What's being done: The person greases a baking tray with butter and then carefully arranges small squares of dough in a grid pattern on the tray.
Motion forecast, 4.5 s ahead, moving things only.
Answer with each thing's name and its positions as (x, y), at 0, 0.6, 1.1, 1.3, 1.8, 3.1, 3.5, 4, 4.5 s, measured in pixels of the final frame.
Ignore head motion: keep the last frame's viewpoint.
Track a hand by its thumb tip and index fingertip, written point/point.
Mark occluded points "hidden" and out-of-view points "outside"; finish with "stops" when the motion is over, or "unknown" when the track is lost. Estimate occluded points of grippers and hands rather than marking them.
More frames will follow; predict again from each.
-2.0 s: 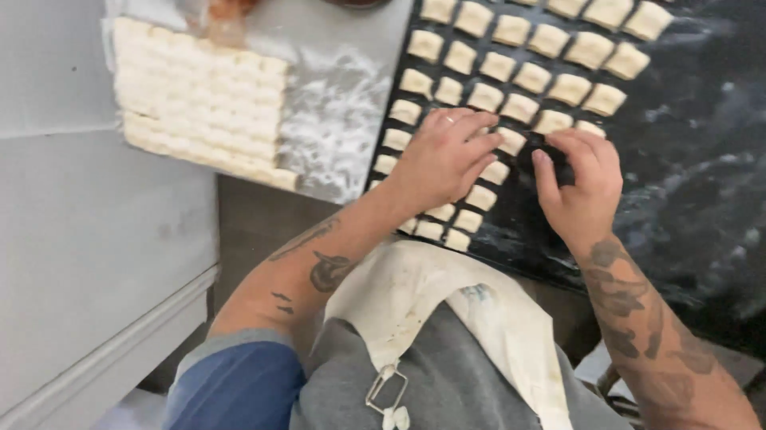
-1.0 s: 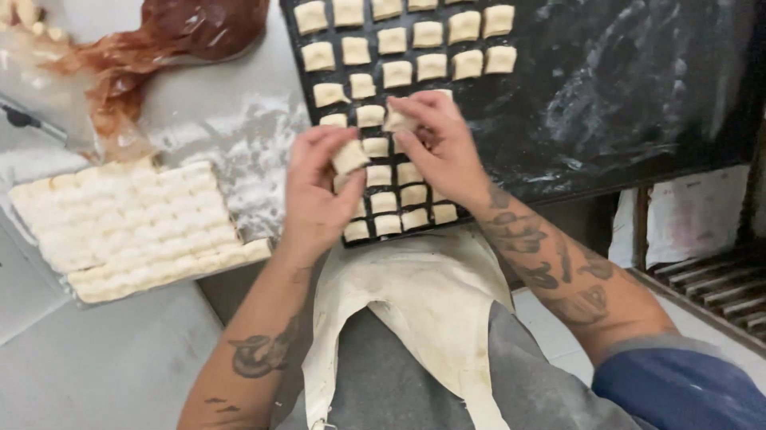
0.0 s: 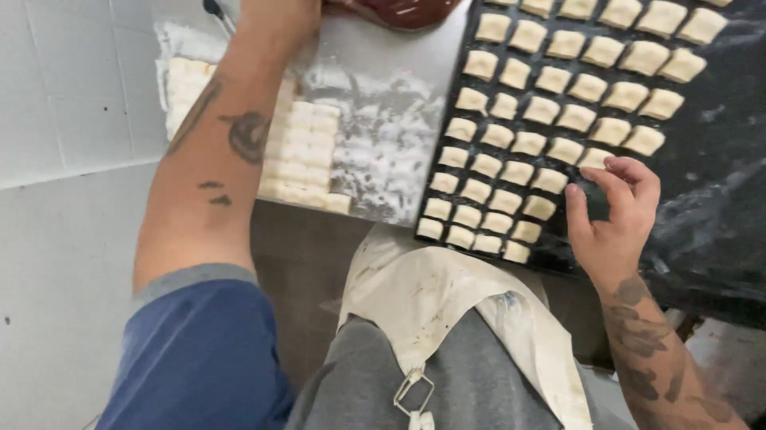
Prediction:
piping bag of red-brown filling: (389, 10) outside outside outside hidden hidden hidden hidden hidden
dough square: hidden (305, 113) (488, 171) (575, 185) stops
dough square: hidden (330, 119) (561, 184) (599, 190) (615, 186) stops
dough square: hidden hidden hidden hidden hidden (325, 138) (568, 221) (587, 208) (580, 209)
dough square: hidden hidden hidden hidden hidden (364, 150) (609, 225) (597, 213) (597, 214)
dough square: hidden hidden hidden hidden hidden (322, 149) (565, 231) (584, 218) (572, 235)
dough square: hidden hidden hidden hidden hidden (359, 158) (611, 233) (603, 222) (589, 239)
left hand: (327, 49)/(321, 6) (304, 124)/(304, 112) (493, 182)/(518, 156) (576, 195)/(594, 177) (555, 204)/(566, 177) (326, 158)/(327, 121) (562, 242)/(583, 211) (578, 216)/(591, 203) (568, 237)/(573, 229)
right hand: (576, 184)/(587, 170) (320, 125)/(323, 108) (558, 191)/(567, 161) (603, 197)/(618, 184) (601, 199)/(608, 185) (356, 168)/(365, 135) (602, 240)/(615, 214) (594, 223)/(604, 205) (584, 249)/(591, 234)

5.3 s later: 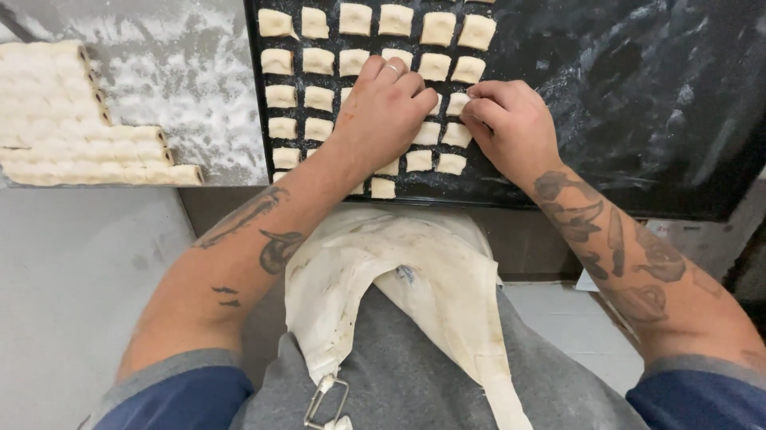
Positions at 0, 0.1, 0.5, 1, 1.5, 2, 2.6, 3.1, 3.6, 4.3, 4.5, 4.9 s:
dough square: hidden hidden hidden hidden (114, 137) (114, 137) (68, 134) (344, 193) (424, 186) (418, 192) stops
dough square: hidden hidden hidden hidden (145, 136) (145, 136) (133, 132) (445, 191) (447, 188) (452, 195) stops
dough square: hidden hidden hidden hidden hidden hidden hidden hidden hidden (123, 163) (132, 161) (133, 112)
dough square: hidden hidden hidden hidden hidden hidden hidden hidden hidden (150, 161) (163, 159) (188, 123)
left hand: (406, 103)/(415, 110) (410, 103)/(417, 109) (423, 136)/(419, 141) (424, 165)/(419, 166) (412, 182)/(421, 167) (114, 152)/(97, 123) (71, 139)/(74, 122) (346, 204)/(362, 181) (425, 192)/(420, 187) (135, 171)/(115, 141) (140, 179)/(123, 156) (136, 123)/(127, 97)
right hand: (466, 107)/(473, 111) (466, 109)/(465, 112) (460, 143)/(457, 142) (452, 171)/(451, 163) (448, 176)/(450, 162) (188, 173)/(189, 150) (137, 140)/(128, 117) (437, 200)/(442, 171) (451, 194)/(451, 184) (177, 181)/(181, 156) (168, 169)/(159, 152) (173, 122)/(170, 86)

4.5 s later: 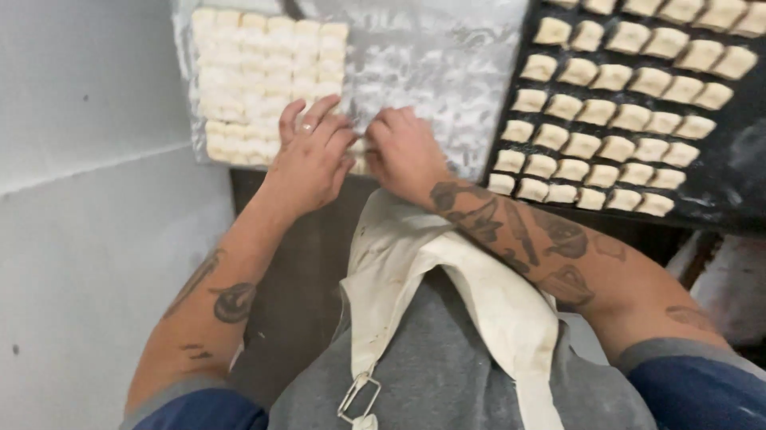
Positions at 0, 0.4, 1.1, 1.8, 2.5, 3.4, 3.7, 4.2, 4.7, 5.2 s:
dough square: (356, 143) (414, 93) outside outside stops
dough square: (371, 146) (462, 109) outside outside stops
dough square: hidden hidden hidden hidden (384, 172) outside outside outside stops
dough square: hidden hidden hidden hidden (406, 173) outside outside outside stops
dough square: hidden hidden hidden hidden hidden hidden hidden hidden (331, 33) (313, 13)
dough square: hidden hidden hidden hidden hidden hidden hidden hidden (354, 34) (532, 75)
left hand: (354, 162)/(352, 137) (414, 104)/(415, 78) outside outside (383, 183)/(384, 159) outside outside (537, 107)/(539, 90) (327, 49)/(328, 32) (324, 12)/outside
right hand: (372, 156)/(372, 138) (454, 107)/(459, 72) outside outside (409, 187)/(408, 164) outside outside (656, 64)/(659, 52) (355, 48)/(351, 25) (543, 73)/(536, 39)

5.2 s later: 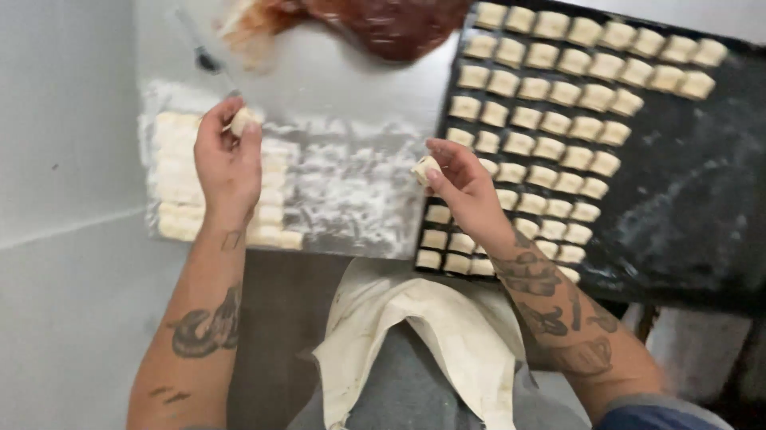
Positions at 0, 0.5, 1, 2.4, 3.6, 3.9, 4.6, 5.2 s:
dough square: (243, 121) (660, 120) (656, 110) hidden (653, 112) stops
dough square: (426, 171) (688, 125) (675, 116) hidden (681, 116) stops
dough square: hidden hidden hidden (257, 179) (657, 136) (667, 136) (667, 136) (650, 144)
dough square: hidden hidden hidden (281, 175) (685, 139) (685, 139) (685, 139) (672, 142)
dough square: hidden hidden hidden (265, 183) (631, 143) (619, 171) (643, 168) (636, 169)
dough square: hidden hidden hidden (285, 182) (670, 145) (650, 177) (662, 172) (663, 173)
left hand: (250, 122)/(236, 101) (657, 127)/(683, 105) (648, 132)/(661, 115) (263, 190)/(263, 173) (649, 145)/(654, 128) (638, 179)/(639, 167) (666, 176)/(661, 167) (634, 140)/(637, 142)
right hand: (430, 171)/(427, 144) (688, 134)/(711, 107) (681, 125)/(683, 122) (285, 189)/(286, 174) (681, 149)/(684, 130) (663, 182)/(664, 166) (676, 175)/(682, 168) (668, 151)/(685, 139)

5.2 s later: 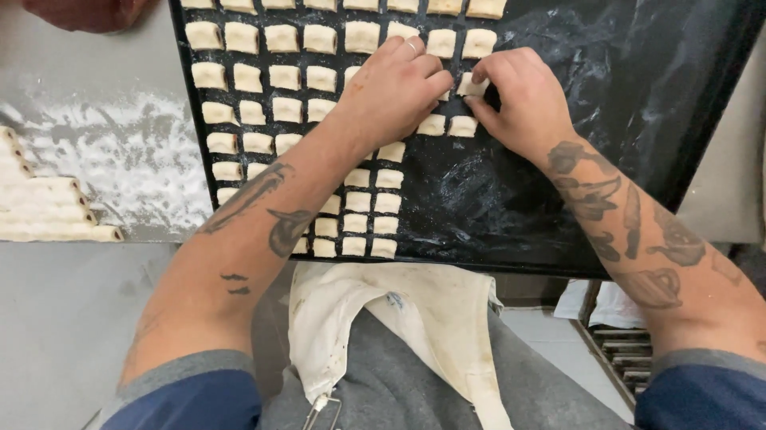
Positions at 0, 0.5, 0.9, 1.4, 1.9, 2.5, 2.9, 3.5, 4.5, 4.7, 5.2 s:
dough square: hidden hidden hidden hidden hidden hidden (43, 201) (46, 207) (423, 153) stops
dough square: hidden hidden hidden hidden hidden hidden (62, 198) (91, 196) (454, 155) stops
dough square: hidden hidden hidden hidden hidden hidden hidden (54, 212) (419, 177) (423, 186) (422, 187)
dough square: hidden hidden hidden hidden hidden hidden (64, 207) (92, 203) (452, 182) stops
left hand: (427, 87)/(429, 90) (425, 87)/(428, 89) (427, 98)/(434, 93) (439, 124)/(427, 120) (403, 160)/(413, 144) (55, 191)/(46, 175) (46, 209)/(44, 197) (61, 219)/(39, 199) (423, 188)/(425, 165) (423, 194)/(423, 178) (424, 188)/(426, 177)
right hand: (474, 95)/(481, 79) (468, 100)/(476, 83) (466, 100)/(470, 98) (456, 136)/(466, 121) (446, 146)/(451, 131) (72, 190)/(66, 170) (71, 212)/(61, 198) (92, 210)/(84, 189) (450, 189)/(451, 170) (450, 195)/(452, 173) (456, 173)/(454, 167)

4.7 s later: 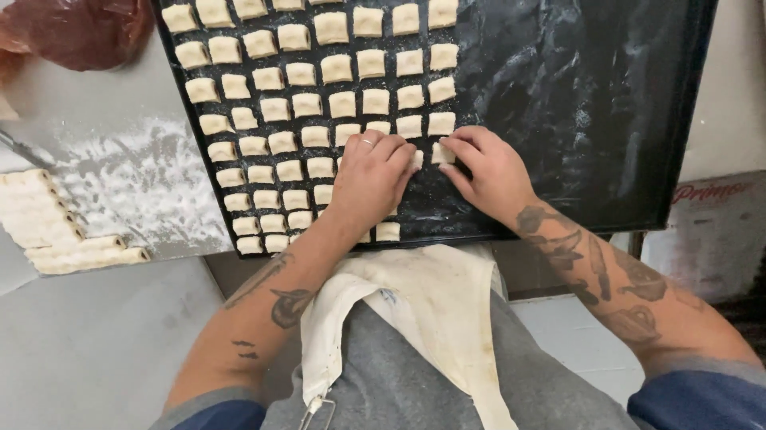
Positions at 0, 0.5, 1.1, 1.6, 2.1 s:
left hand: (416, 166)/(413, 151) (414, 157)/(414, 147) (412, 121)/(409, 122) (408, 104)/(407, 108) (399, 73)/(406, 72)
right hand: (444, 165)/(443, 142) (444, 140)/(442, 134) (446, 117)/(444, 116) (445, 101)/(446, 100) (441, 61)/(445, 61)

